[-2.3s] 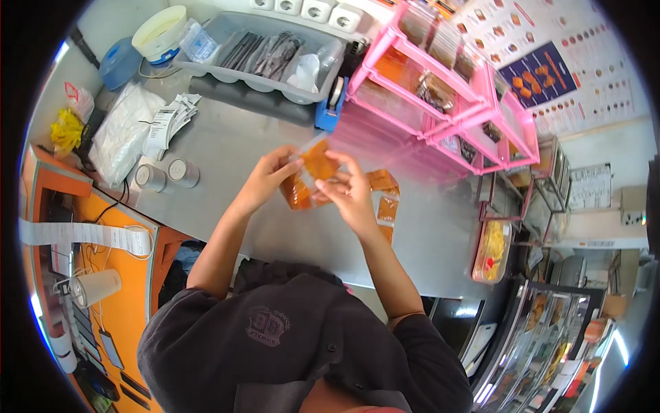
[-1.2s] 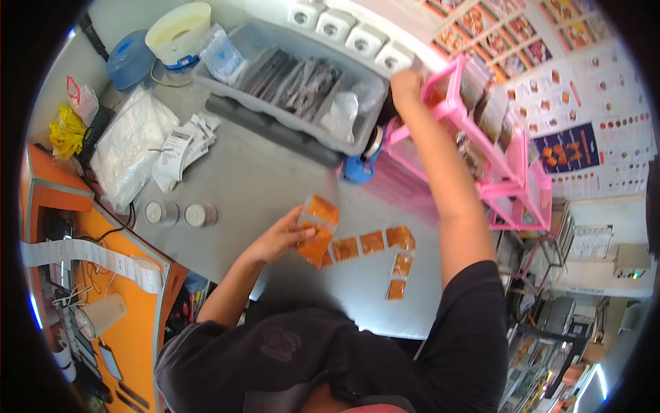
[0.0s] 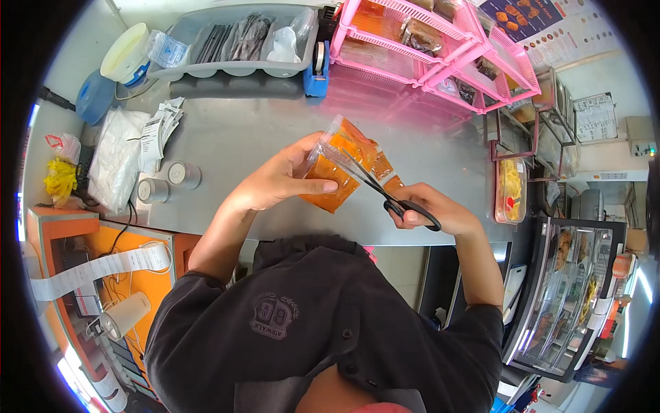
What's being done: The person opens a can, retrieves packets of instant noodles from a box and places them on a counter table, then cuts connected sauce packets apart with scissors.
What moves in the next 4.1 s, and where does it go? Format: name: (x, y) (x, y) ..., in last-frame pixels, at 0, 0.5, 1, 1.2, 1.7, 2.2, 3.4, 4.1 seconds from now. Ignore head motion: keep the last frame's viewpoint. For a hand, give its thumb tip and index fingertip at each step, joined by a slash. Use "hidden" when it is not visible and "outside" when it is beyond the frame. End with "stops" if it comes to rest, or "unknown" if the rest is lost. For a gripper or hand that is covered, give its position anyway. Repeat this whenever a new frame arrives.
black-handled scissors: (379, 190) (378, 188) (382, 189) (381, 190) (380, 187) (380, 187) (370, 178) (360, 170)
strip of connected orange sauce packets: (351, 160) (353, 162) (356, 160) (358, 162) (358, 159) (365, 159) (369, 156) (362, 152)
left hand: (337, 187)/(349, 142) (343, 189)/(355, 143) (346, 188)/(356, 144) (349, 191)/(359, 145) (350, 187)/(358, 145) (353, 192)/(356, 155) (358, 189)/(363, 179) (350, 184)/(354, 176)
right hand: (404, 216)/(413, 220) (402, 214)/(415, 217) (410, 215)/(411, 219) (412, 215)/(411, 219) (411, 208)/(408, 217) (409, 205)/(409, 213) (390, 191)/(391, 202) (374, 180)/(377, 189)

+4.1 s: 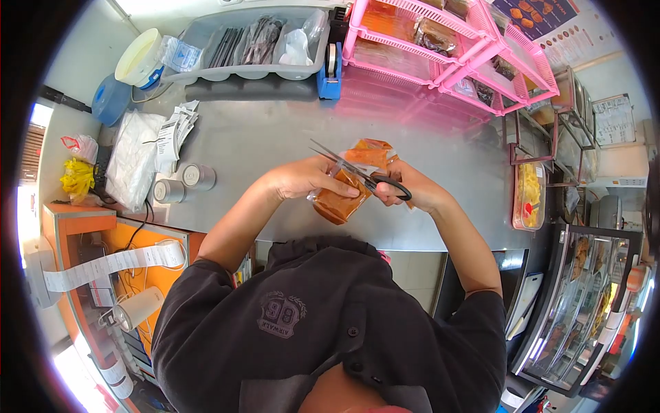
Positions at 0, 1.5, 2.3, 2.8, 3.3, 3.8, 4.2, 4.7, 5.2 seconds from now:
black-handled scissors: (366, 178) (435, 175) (436, 182) stops
strip of connected orange sauce packets: (371, 158) (346, 178) (341, 177) (334, 164) (344, 169) (356, 163) (367, 161) (382, 177) (360, 163)
single orange sauce packet: (337, 200) (274, 137) (266, 149) stops
left hand: (356, 192)/(361, 183) (269, 126)/(263, 125) (313, 167)/(307, 154) (334, 152)/(335, 138) (328, 161)/(325, 146) (320, 185)/(313, 174) (319, 149)/(358, 182) (324, 166)/(384, 189) (328, 164)/(355, 166)
right hand: (377, 189)/(383, 197) (430, 169)/(439, 174) (353, 174)/(361, 167) (325, 198)/(329, 177) (346, 181)/(338, 177) (362, 158)/(352, 147) (355, 183)/(360, 153) (407, 144)/(412, 113) (372, 153)/(345, 142)

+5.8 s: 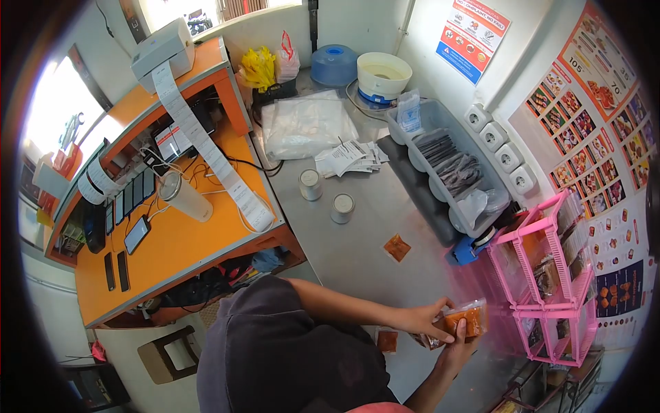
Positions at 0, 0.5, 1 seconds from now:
strip of connected orange sauce packets: (459, 323) (440, 334) (456, 318)
left hand: (453, 337)/(455, 311) (457, 303)/(453, 329) (466, 316)/(468, 312)
right hand: (467, 321)/(476, 312) (454, 329)/(466, 318) (461, 340)/(487, 331)

